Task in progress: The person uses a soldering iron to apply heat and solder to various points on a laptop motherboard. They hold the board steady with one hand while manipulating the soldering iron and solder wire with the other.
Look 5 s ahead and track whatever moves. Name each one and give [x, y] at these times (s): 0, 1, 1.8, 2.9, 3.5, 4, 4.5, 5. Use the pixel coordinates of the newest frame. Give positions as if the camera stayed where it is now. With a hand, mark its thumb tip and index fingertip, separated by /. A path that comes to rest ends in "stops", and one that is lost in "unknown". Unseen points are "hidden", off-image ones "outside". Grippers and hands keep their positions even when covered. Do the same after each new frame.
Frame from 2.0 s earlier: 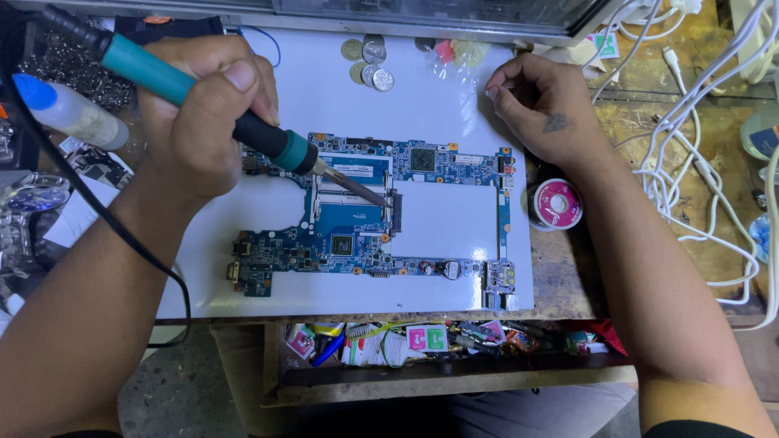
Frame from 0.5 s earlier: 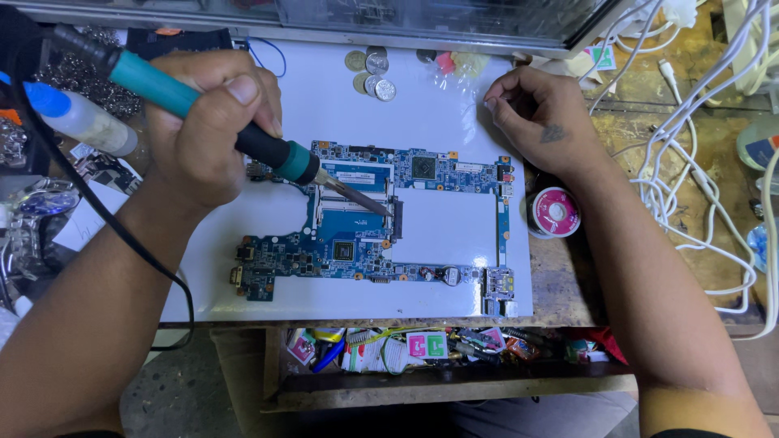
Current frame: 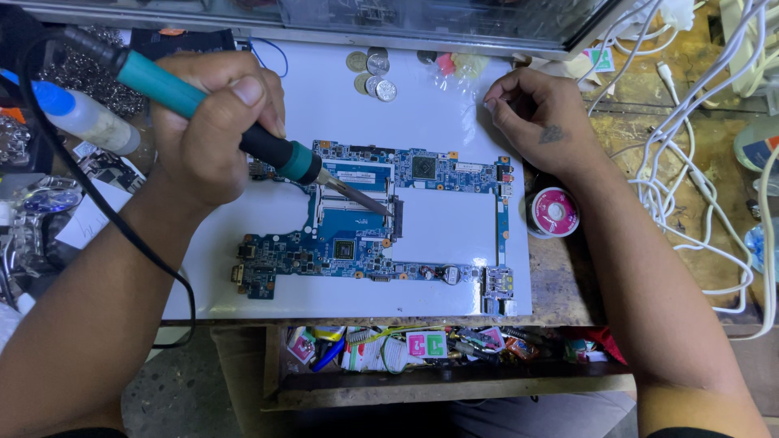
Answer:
left hand: [250, 93]/[257, 142] [252, 93]/[259, 144] [250, 96]/[259, 143] [246, 93]/[258, 140] [249, 94]/[258, 141] [250, 90]/[257, 135] [252, 81]/[261, 127] [253, 78]/[264, 126]

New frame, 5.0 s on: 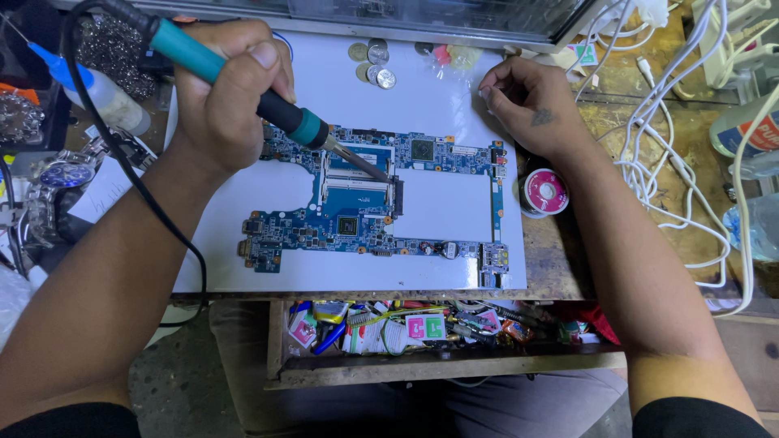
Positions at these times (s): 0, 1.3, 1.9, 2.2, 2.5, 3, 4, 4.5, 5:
teal and black soldering iron: [274, 108] [273, 112] [214, 55] [241, 69] [239, 94] [232, 99] [255, 116] stops
left hand: [261, 54]/[269, 104] [263, 59]/[270, 105] outside/[219, 50] outside/[240, 60] [214, 38]/[239, 95] [213, 44]/[239, 105] [247, 68]/[260, 114] [245, 70]/[261, 115] [250, 73]/[262, 114]
right hand: [486, 94]/[488, 91] [484, 94]/[486, 93] [448, 200]/[430, 129] [445, 188]/[430, 138] [441, 179]/[428, 130] [434, 177]/[417, 121] [435, 178]/[409, 127] stops

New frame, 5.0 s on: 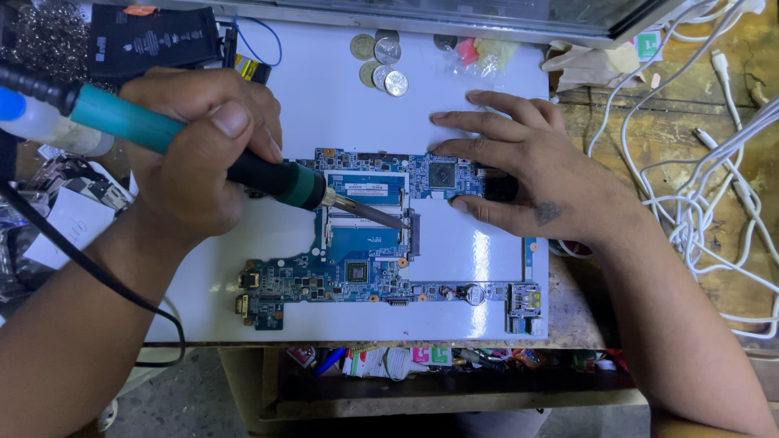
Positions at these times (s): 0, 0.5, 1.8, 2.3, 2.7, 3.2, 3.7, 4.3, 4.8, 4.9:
teal and black soldering iron: [246, 168] [245, 169] [240, 170] [245, 175] [248, 171] [252, 152] [245, 144] [252, 164] stops
left hand: [236, 117]/[254, 154] [234, 116]/[252, 156] [229, 115]/[248, 157] [233, 118]/[249, 159] [228, 117]/[248, 154] [227, 91]/[254, 140] [222, 90]/[249, 140] [236, 111]/[254, 155] [244, 117]/[258, 154] [244, 113]/[255, 154]
right hand: [463, 209]/[436, 154] [464, 209]/[436, 155] [462, 210]/[435, 153] [463, 211]/[436, 154] [465, 209]/[439, 154] [467, 214]/[441, 158] [473, 222]/[450, 161] [478, 218]/[441, 159] stops

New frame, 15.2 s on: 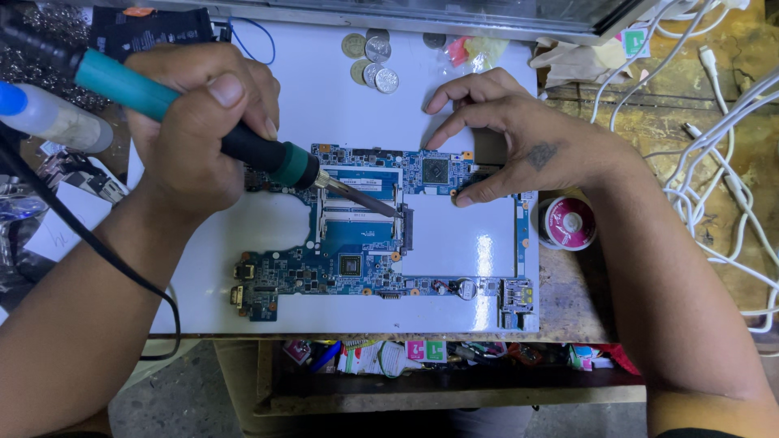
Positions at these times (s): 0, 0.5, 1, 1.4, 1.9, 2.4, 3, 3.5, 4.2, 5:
teal and black soldering iron: [242, 145] [242, 145] [237, 138] [242, 143] [241, 144] [238, 139] [242, 144] [245, 142] [221, 85] [219, 96]
left hand: [227, 89]/[248, 141] [228, 87]/[247, 135] [225, 87]/[242, 138] [230, 88]/[248, 136] [227, 88]/[246, 134] [228, 88]/[246, 135] [231, 89]/[248, 137] [230, 89]/[250, 137] [179, 35]/[223, 84] [188, 36]/[226, 82]

